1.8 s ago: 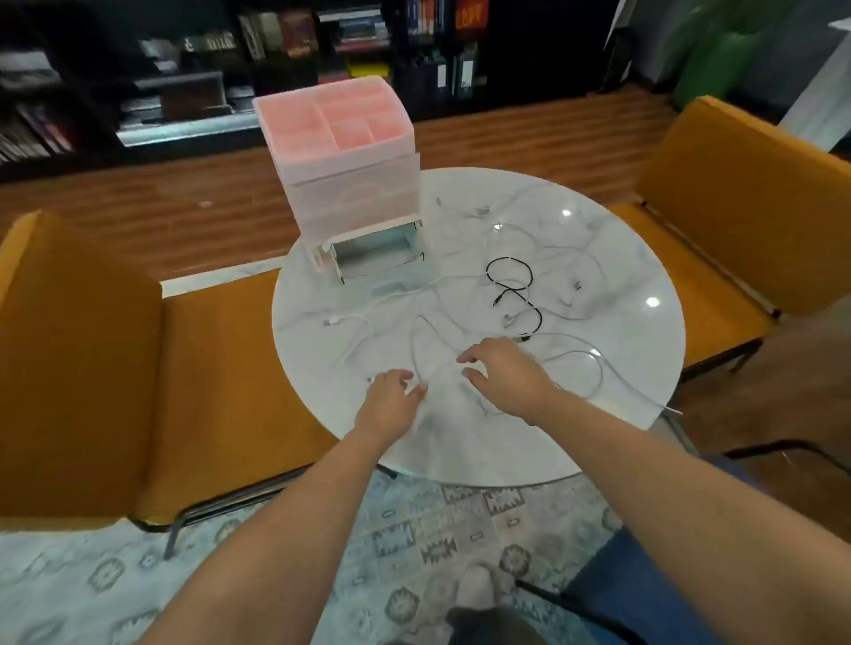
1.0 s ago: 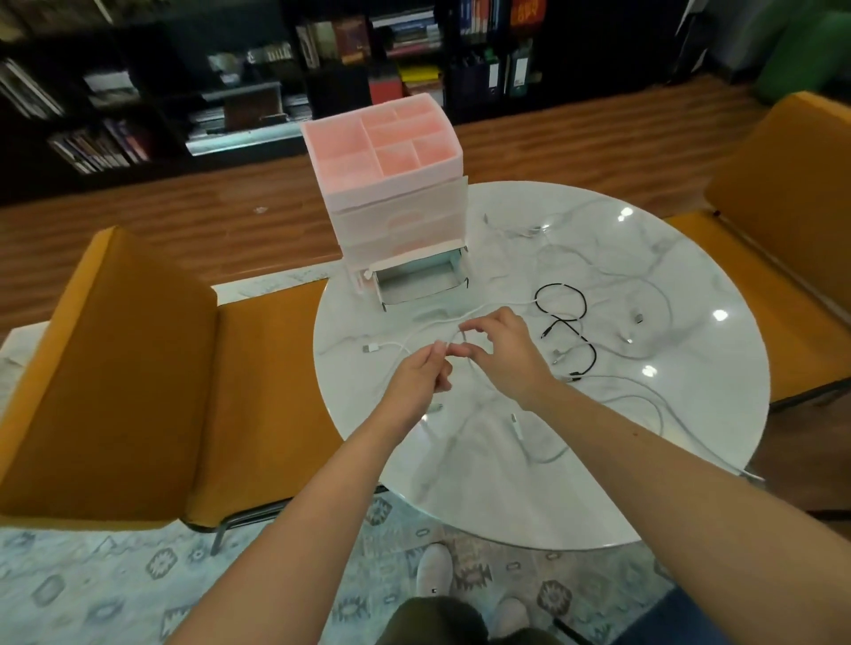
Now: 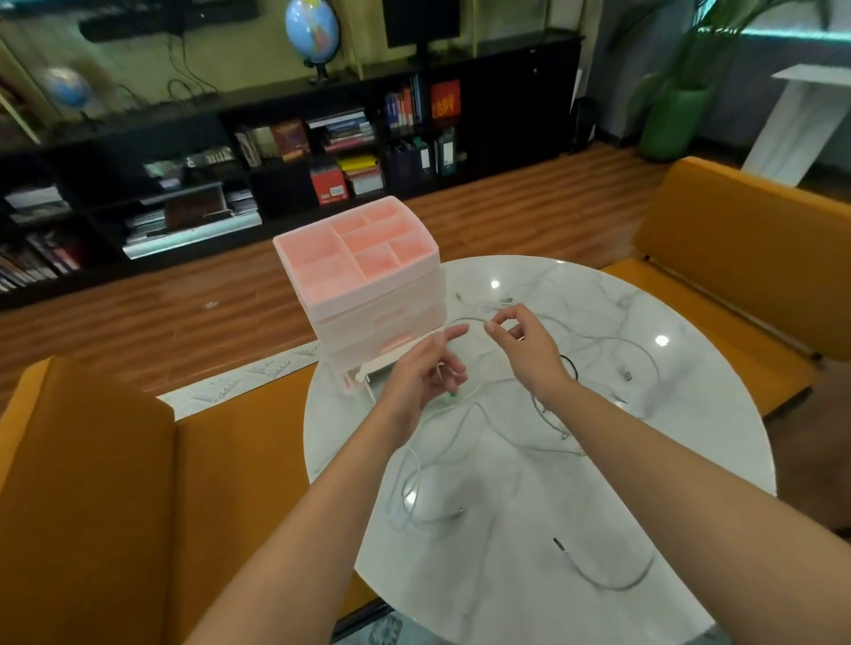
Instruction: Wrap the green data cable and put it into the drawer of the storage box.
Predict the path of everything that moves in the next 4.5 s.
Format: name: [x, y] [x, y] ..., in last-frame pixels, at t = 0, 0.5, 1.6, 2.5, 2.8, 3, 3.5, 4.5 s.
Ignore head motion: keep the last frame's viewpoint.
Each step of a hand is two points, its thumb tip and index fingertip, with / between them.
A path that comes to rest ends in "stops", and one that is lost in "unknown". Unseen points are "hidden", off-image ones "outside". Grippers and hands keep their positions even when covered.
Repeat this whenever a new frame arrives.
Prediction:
pale data cable with green tie: [539, 406] [487, 317] [570, 361] [517, 330] [508, 339] [501, 351] [517, 344] [529, 304]
left hand: [445, 334]/[469, 331] [436, 283]/[460, 276] [483, 320]/[511, 347] [464, 295]/[493, 293] [468, 280]/[498, 274] [473, 281]/[483, 278] [505, 322]/[518, 334] [489, 270]/[513, 260]
right hand: [490, 320]/[493, 326] [497, 325]/[485, 317] [521, 317]/[513, 322] [516, 329]/[508, 349] [510, 345]/[514, 355] [505, 353]/[498, 360] [522, 345]/[527, 352] [545, 322]/[525, 313]

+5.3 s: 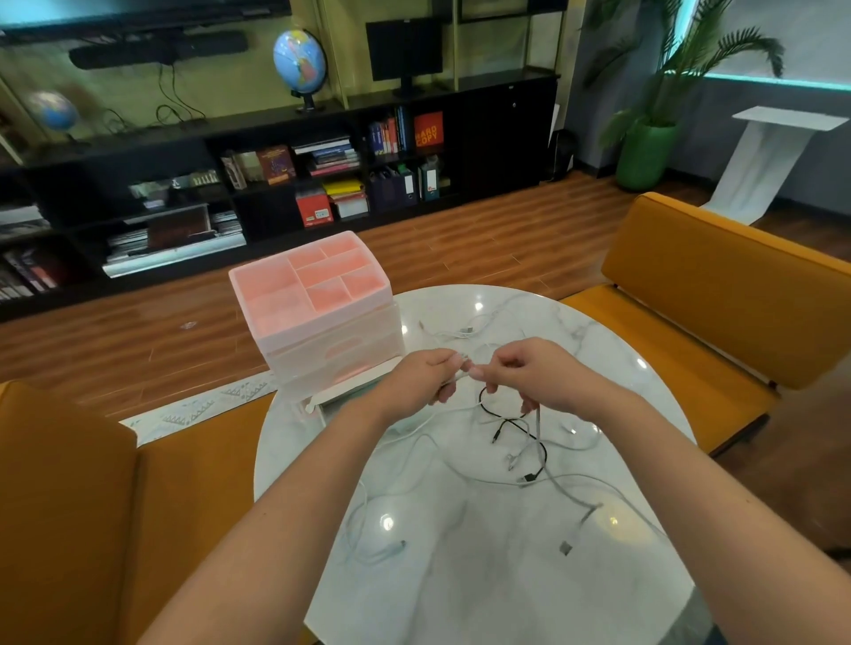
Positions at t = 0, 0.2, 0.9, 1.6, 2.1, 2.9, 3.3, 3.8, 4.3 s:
pale data cable with green tie: [465, 372] [465, 377] [473, 341] [457, 387] [472, 401] [481, 390] [483, 396] [470, 387] [473, 382]
left hand: [458, 352]/[473, 378] [456, 360]/[467, 391] [441, 322]/[463, 338] [459, 360]/[468, 367] [472, 379]/[462, 401] [463, 363]/[478, 375] [469, 365]/[472, 372] [472, 379]/[460, 365] [460, 350]/[479, 371]
right hand: [466, 368]/[491, 392] [477, 355]/[476, 367] [490, 359]/[481, 372] [462, 400]/[469, 425] [468, 390]/[456, 374] [492, 354]/[492, 385] [495, 362]/[496, 386] [485, 353]/[484, 384] [489, 352]/[490, 380]

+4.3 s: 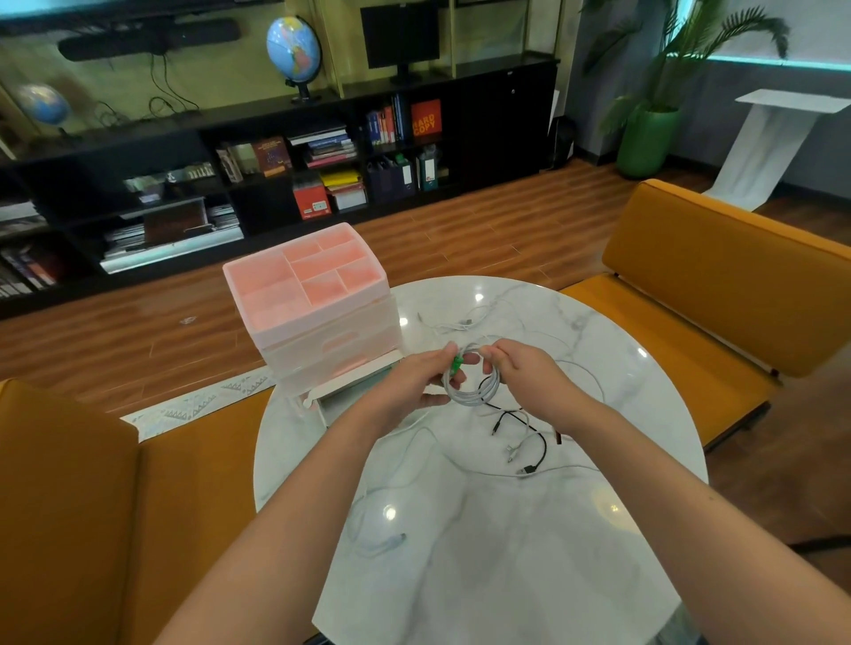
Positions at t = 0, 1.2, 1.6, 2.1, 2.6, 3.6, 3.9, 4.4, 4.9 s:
pale data cable with green tie: [471, 375] [469, 373] [471, 370] [473, 366] [478, 372] [475, 358] [463, 352] [478, 355] [485, 364]
left hand: [456, 343]/[477, 364] [461, 353]/[466, 362] [452, 356]/[460, 358] [455, 356]/[465, 359] [463, 362]/[472, 361] [459, 348]/[460, 345] [446, 334]/[445, 333] [471, 349]/[477, 345] [470, 361]/[465, 361]
right hand: [487, 344]/[487, 373] [490, 353]/[482, 367] [504, 379]/[505, 394] [506, 349]/[505, 350] [509, 361]/[502, 361] [473, 386]/[475, 364] [473, 406]/[479, 387] [477, 393]/[474, 379] [499, 379]/[500, 385]

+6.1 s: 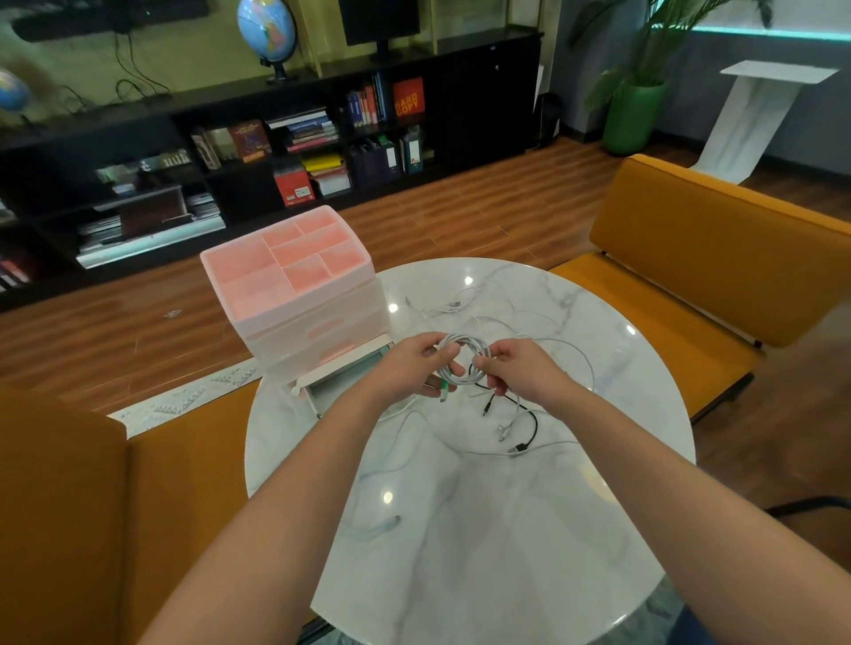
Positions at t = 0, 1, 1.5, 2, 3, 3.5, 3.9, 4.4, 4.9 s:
pale data cable with green tie: [463, 359] [458, 345] [462, 343] [459, 355] [454, 349] [452, 344] [436, 367] [436, 378] [440, 375]
left hand: [458, 343]/[460, 345] [446, 346]/[447, 329] [449, 335]/[454, 329] [447, 341]/[450, 340] [440, 351]/[444, 355] [436, 338]/[443, 350] [416, 364]/[414, 356] [417, 378]/[415, 359] [414, 366]/[419, 346]
right hand: [475, 358]/[478, 368] [470, 349]/[471, 347] [470, 344]/[468, 344] [469, 374]/[475, 361] [464, 372]/[469, 348] [449, 351]/[470, 339] [434, 381]/[441, 367] [448, 374]/[440, 380] [464, 360]/[467, 359]

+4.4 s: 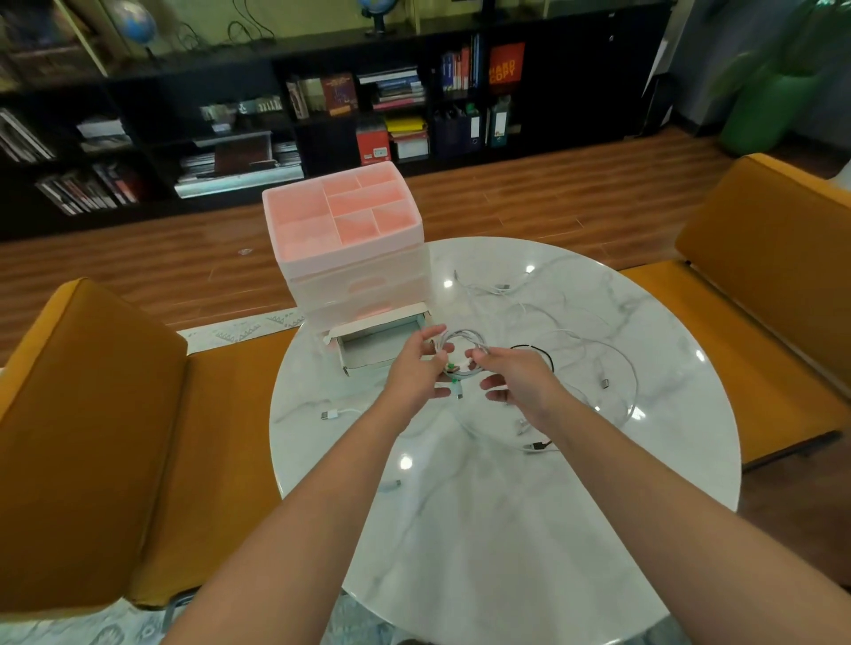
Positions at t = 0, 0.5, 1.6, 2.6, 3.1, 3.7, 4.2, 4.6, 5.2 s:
pale data cable with green tie: [463, 354] [468, 351] [486, 355] [480, 363] [477, 365] [469, 364] [460, 359] [457, 363] [452, 360]
left hand: [443, 350]/[445, 330] [443, 337]/[451, 318] [464, 349]/[482, 325] [467, 350]/[462, 344] [457, 349]/[455, 350] [460, 336]/[462, 325] [436, 336]/[440, 337] [456, 333]/[458, 347] [438, 328]/[448, 349]
right hand: [475, 352]/[466, 356] [495, 341]/[498, 341] [521, 337]/[518, 339] [495, 351]/[493, 349] [486, 372]/[491, 357] [483, 354]/[488, 354] [474, 357]/[477, 361] [470, 359]/[475, 357] [462, 351]/[472, 344]

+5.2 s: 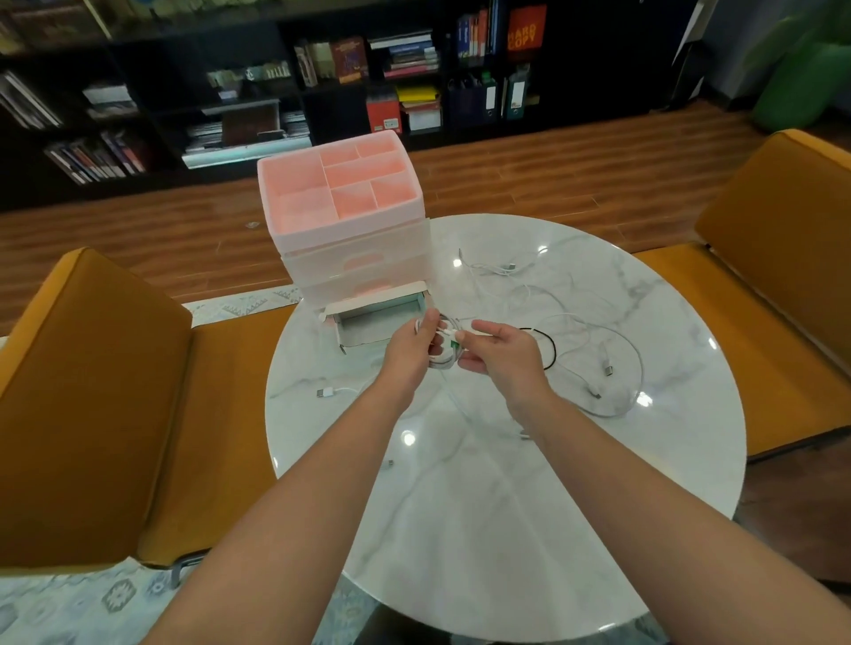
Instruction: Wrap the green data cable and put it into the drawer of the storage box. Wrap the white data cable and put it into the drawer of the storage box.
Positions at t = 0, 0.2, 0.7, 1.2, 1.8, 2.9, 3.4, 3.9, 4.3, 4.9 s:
pale data cable with green tie: [445, 343] [429, 344] [383, 339] [363, 324] [349, 318] [348, 318] [345, 327] [345, 327] [345, 327] hidden
white USB data cable: [342, 390] [342, 390] [342, 390] [342, 390] [342, 390] [342, 390] [342, 390] [325, 353] [339, 308] [369, 266]
left hand: [434, 309]/[444, 332] [434, 325]/[435, 333] [396, 326]/[393, 333] [365, 328]/[361, 332] [352, 333]/[337, 328] [346, 339]/[343, 338] [356, 423]/[347, 419] [300, 352]/[311, 356] [328, 311]/[314, 303] [398, 305]/[403, 318]
right hand: [457, 334]/[469, 327] [449, 335]/[453, 330] [400, 342]/[410, 332] [377, 329]/[390, 323] [374, 321]/[379, 323] [386, 330]/[378, 327] [390, 389]/[381, 389] [340, 365]/[345, 363] [357, 315]/[362, 313] [401, 273]/[410, 250]

